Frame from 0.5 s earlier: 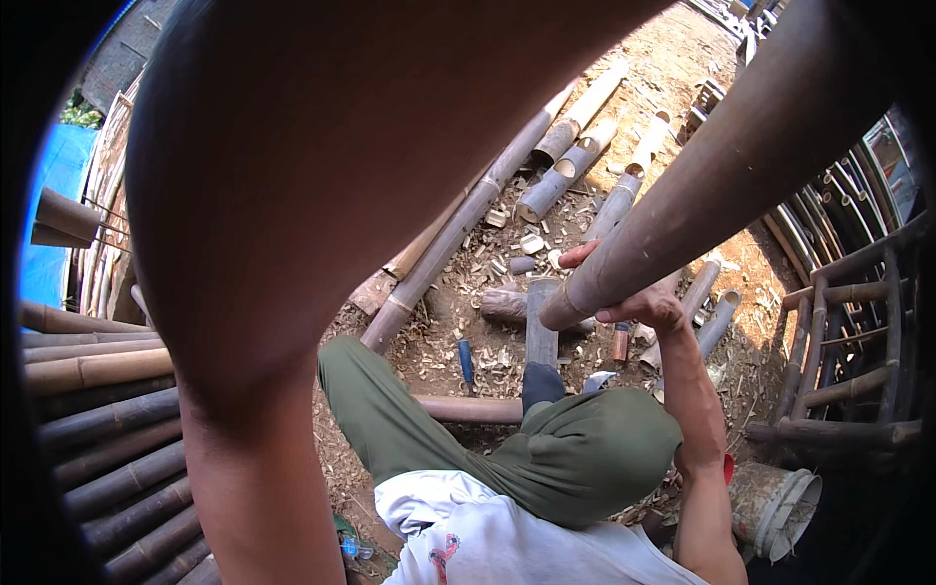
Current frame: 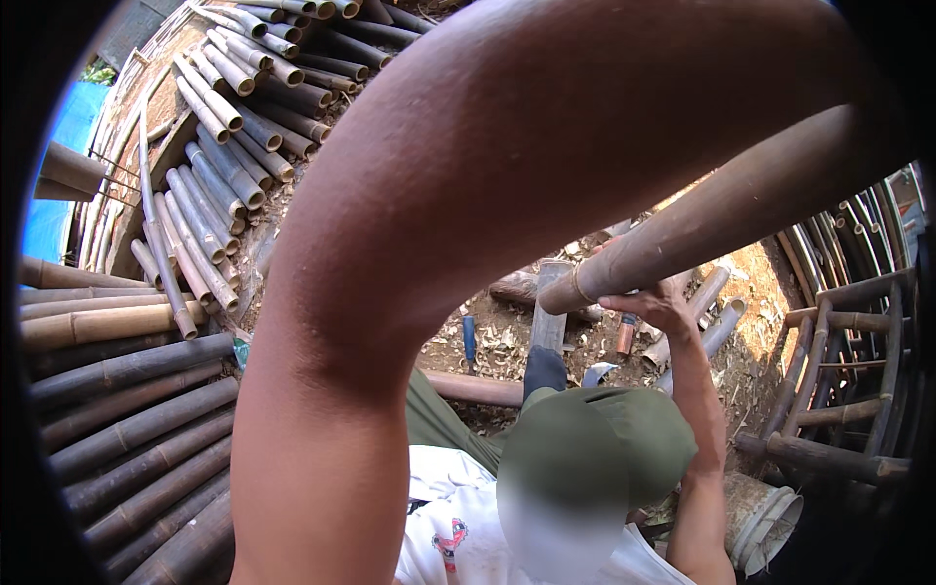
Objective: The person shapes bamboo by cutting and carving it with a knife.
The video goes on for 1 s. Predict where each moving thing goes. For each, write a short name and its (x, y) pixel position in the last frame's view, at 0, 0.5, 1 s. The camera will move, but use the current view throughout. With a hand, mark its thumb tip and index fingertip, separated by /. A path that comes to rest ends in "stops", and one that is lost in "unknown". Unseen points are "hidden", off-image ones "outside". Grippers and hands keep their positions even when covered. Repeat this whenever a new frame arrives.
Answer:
long brown bamboo pole: (717, 212) (703, 186) (579, 226)
right hand: (600, 304)/(602, 258) (571, 283)/(589, 246) (614, 328)/(633, 306)

